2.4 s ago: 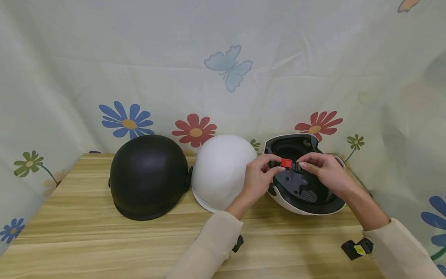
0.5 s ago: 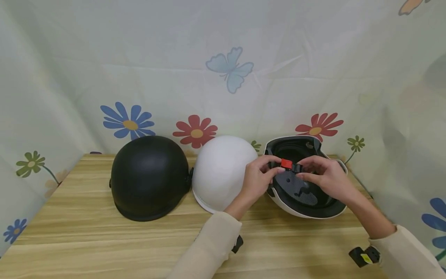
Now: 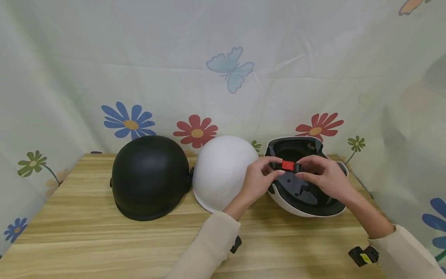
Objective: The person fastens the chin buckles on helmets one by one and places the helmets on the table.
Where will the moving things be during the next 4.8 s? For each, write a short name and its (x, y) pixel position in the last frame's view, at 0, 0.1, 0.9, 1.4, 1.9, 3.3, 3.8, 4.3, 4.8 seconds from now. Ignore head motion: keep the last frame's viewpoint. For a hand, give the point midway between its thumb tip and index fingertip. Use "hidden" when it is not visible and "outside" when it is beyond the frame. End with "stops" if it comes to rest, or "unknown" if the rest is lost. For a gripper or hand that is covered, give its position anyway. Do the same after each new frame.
left hand: (277, 166) (277, 169) (268, 184) (266, 186) (267, 187) (267, 192) (271, 191) (272, 187) (275, 188)
right hand: (292, 170) (294, 171) (302, 181) (300, 194) (294, 203) (294, 191) (301, 168) (315, 157) (320, 160)

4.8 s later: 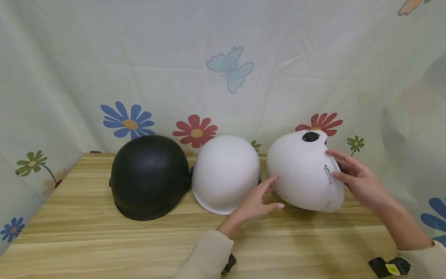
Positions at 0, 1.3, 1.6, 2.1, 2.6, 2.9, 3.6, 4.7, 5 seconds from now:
white helmet with chin strap: (305, 170) (316, 172) (317, 172) (316, 173) (318, 176) (315, 177) (307, 180) (299, 174) (297, 174)
right hand: (320, 160) (341, 164) (350, 166) (349, 172) (346, 177) (341, 179) (331, 189) (320, 184) (319, 183)

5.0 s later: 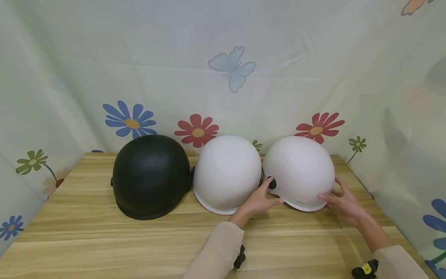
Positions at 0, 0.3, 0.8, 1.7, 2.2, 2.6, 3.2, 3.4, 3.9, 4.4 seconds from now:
left hand: (273, 186) (273, 186) (273, 187) (266, 193) (242, 205) (214, 199) (195, 191) stops
right hand: (320, 183) (320, 184) (321, 185) (306, 195) (302, 196) (298, 198) (277, 196) (269, 193) (257, 189) (256, 188)

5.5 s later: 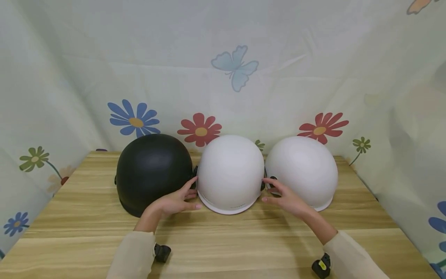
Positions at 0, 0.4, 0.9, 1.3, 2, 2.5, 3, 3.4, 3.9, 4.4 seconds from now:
white helmet with chin strap: (231, 174) (232, 172) (235, 170) (235, 167) (237, 166) (238, 165) (241, 165) (243, 165) stops
left hand: (195, 188) (198, 185) (198, 180) (201, 176) (206, 174) (206, 170) (210, 167) (215, 169) (222, 174) (224, 174)
right hand: (257, 187) (259, 187) (262, 186) (262, 187) (260, 189) (265, 183) (268, 175) stops

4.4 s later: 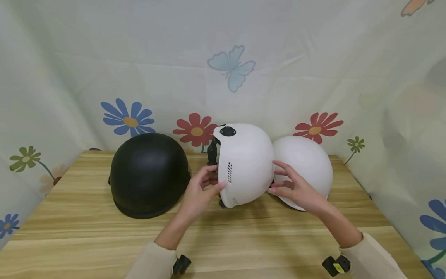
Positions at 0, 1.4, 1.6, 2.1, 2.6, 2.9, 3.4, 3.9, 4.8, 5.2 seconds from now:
left hand: (220, 175) (221, 187) (222, 189) (225, 191) (230, 192) (233, 193) (236, 198) (239, 202) (226, 202) (216, 196)

